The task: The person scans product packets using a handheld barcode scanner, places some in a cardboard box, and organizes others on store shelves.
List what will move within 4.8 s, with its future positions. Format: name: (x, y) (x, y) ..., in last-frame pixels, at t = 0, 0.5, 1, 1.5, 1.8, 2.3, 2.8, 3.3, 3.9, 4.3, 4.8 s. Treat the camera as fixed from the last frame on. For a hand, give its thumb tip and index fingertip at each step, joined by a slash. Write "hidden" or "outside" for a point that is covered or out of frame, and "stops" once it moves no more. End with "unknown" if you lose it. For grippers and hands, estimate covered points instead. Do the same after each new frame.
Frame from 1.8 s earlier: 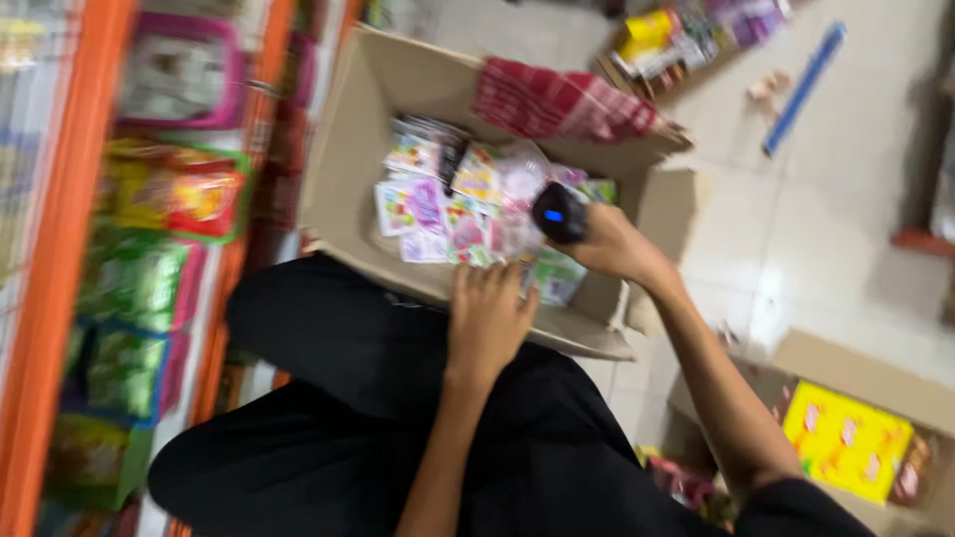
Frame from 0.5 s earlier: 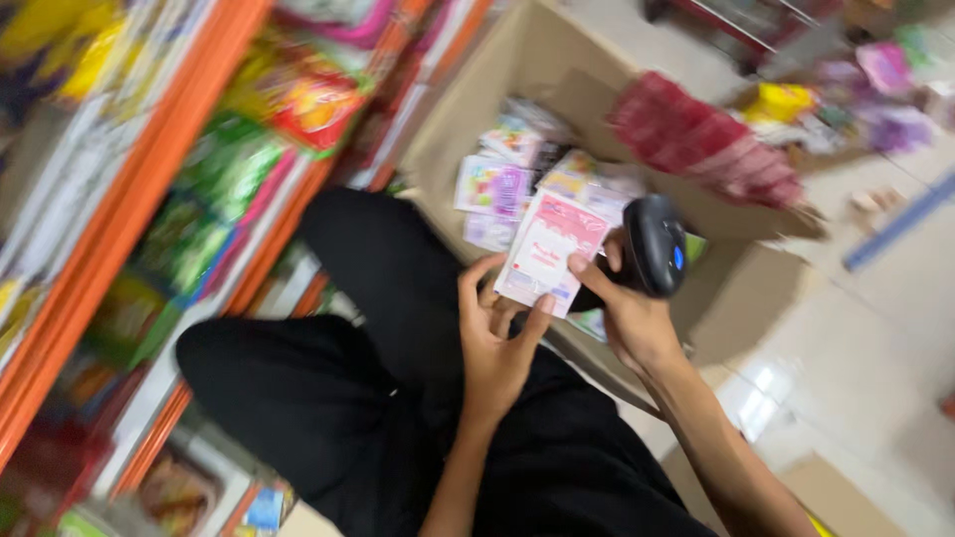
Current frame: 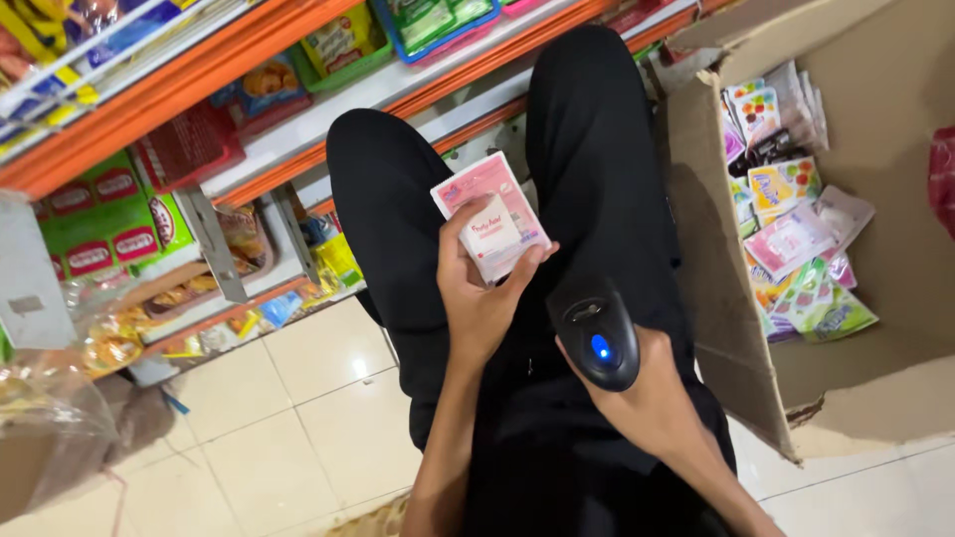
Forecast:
black handheld barcode scanner: (594, 331) (615, 285) (536, 95) (558, 88) (558, 88) (538, 96) (489, 155) (475, 165) (604, 174) (730, 27) outside
pink Nutrijell sachet: (491, 218) (533, 185) (508, 156) (444, 130) (393, 160) (463, 153) (465, 193) (408, 192) (444, 193) (427, 20) outside
left hand: (536, 246)/(489, 203) (529, 241)/(470, 183) (465, 132)/(451, 92) (413, 136)/(395, 125) (403, 154)/(396, 141) (402, 158)/(380, 150) (424, 200)/(416, 172) (361, 217)/(345, 189) (329, 223)/(281, 201) (457, 325)/(402, 329) unknown
right hand: (565, 346)/(580, 350) (563, 304)/(584, 320) (497, 151)/(516, 126) (515, 107)/(518, 103) (513, 107)/(521, 104) (516, 113)/(518, 102) (471, 201)/(477, 187) (453, 216)/(459, 198) (510, 233)/(554, 219) (544, 123)/(614, 107) outside

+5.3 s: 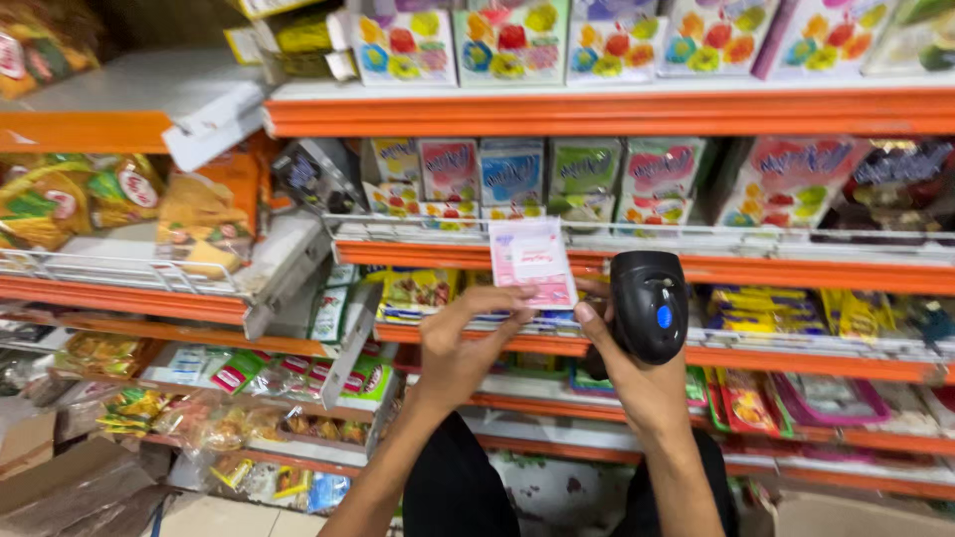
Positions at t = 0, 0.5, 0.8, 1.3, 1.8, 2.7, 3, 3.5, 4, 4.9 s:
black handheld barcode scanner: (648, 306) (564, 260) (559, 277) (540, 286) (536, 288) (573, 333) outside outside outside outside
pink Nutrijell sachet: (531, 263) (429, 188) (426, 177) (433, 183) (424, 177) (446, 175) hidden hidden hidden hidden
left hand: (526, 319)/(520, 302) (415, 182)/(414, 166) (414, 181)/(401, 144) (444, 192)/(429, 145) (458, 209)/(446, 205) (472, 220)/(456, 201) (672, 432)/(668, 413) outside outside outside
right hand: (580, 316)/(604, 319) (550, 291)/(564, 246) (541, 291)/(553, 249) (535, 285)/(545, 251) (529, 289)/(541, 253) (561, 329)/(569, 302) (657, 524)/(678, 521) outside outside outside

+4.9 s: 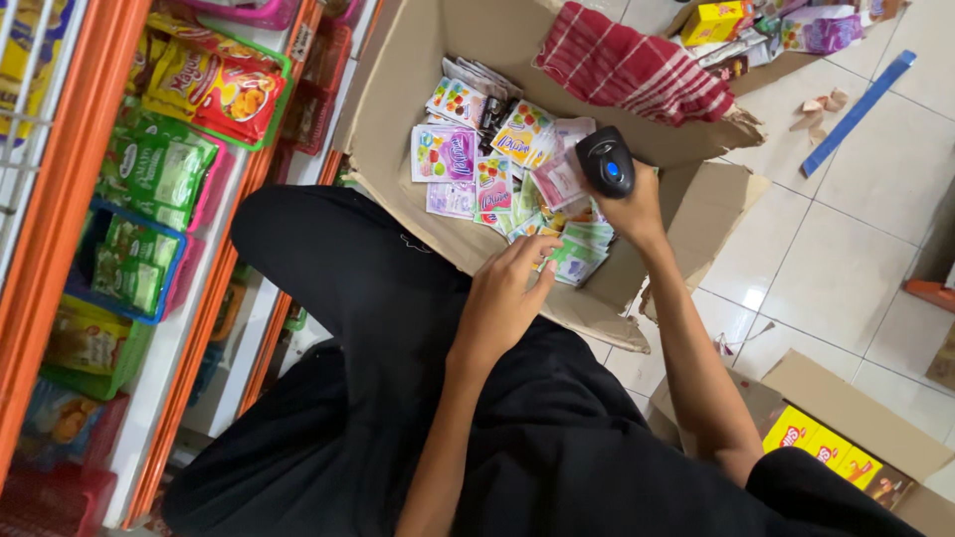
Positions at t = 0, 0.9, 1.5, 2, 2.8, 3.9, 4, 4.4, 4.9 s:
black handheld barcode scanner: (606, 163) (426, 349) (397, 438) (334, 428) (329, 429) (246, 532) outside outside outside
pink Nutrijell sachet: (561, 179) (299, 417) (238, 506) outside (245, 535) outside outside outside hidden
left hand: (555, 263)/(555, 242) (372, 393)/(287, 374) (305, 465)/(233, 470) (331, 509)/(231, 461) (235, 520)/(182, 521) outside outside outside unknown
right hand: (586, 184)/(598, 172) (400, 385)/(415, 368) (412, 453)/(404, 435) (318, 484)/(292, 427) (320, 474)/(323, 459) outside outside outside outside

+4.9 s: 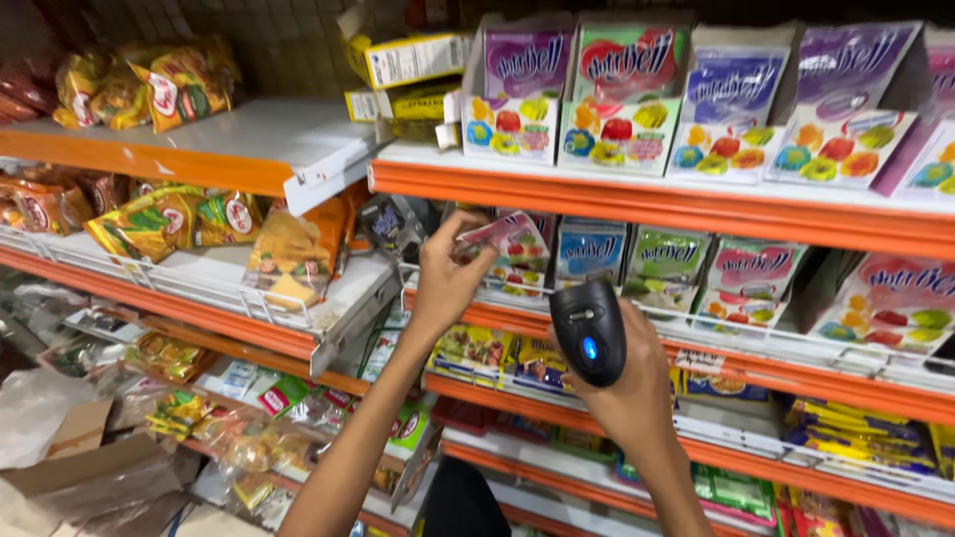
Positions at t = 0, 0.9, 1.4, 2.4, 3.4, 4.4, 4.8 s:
black handheld barcode scanner: (588, 331) (569, 362) (572, 364) (567, 361) outside outside outside
left hand: (496, 244)/(491, 225) (495, 234)/(475, 202) (536, 275)/(521, 277) (531, 274)/(524, 264) outside outside outside
right hand: (553, 346)/(578, 323) (538, 357)/(560, 325) (540, 354)/(559, 326) (556, 348)/(566, 325) outside outside outside

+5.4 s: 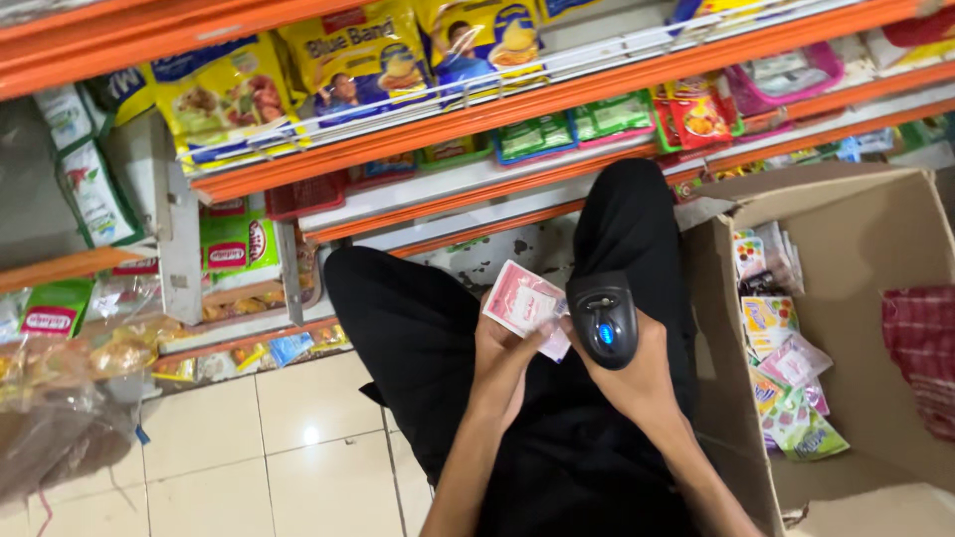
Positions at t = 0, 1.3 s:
pink Nutrijell sachet: (528, 307) (520, 349)
left hand: (543, 323)/(520, 284) (524, 369)/(523, 313)
right hand: (564, 326)/(580, 315) (552, 346)/(563, 309)

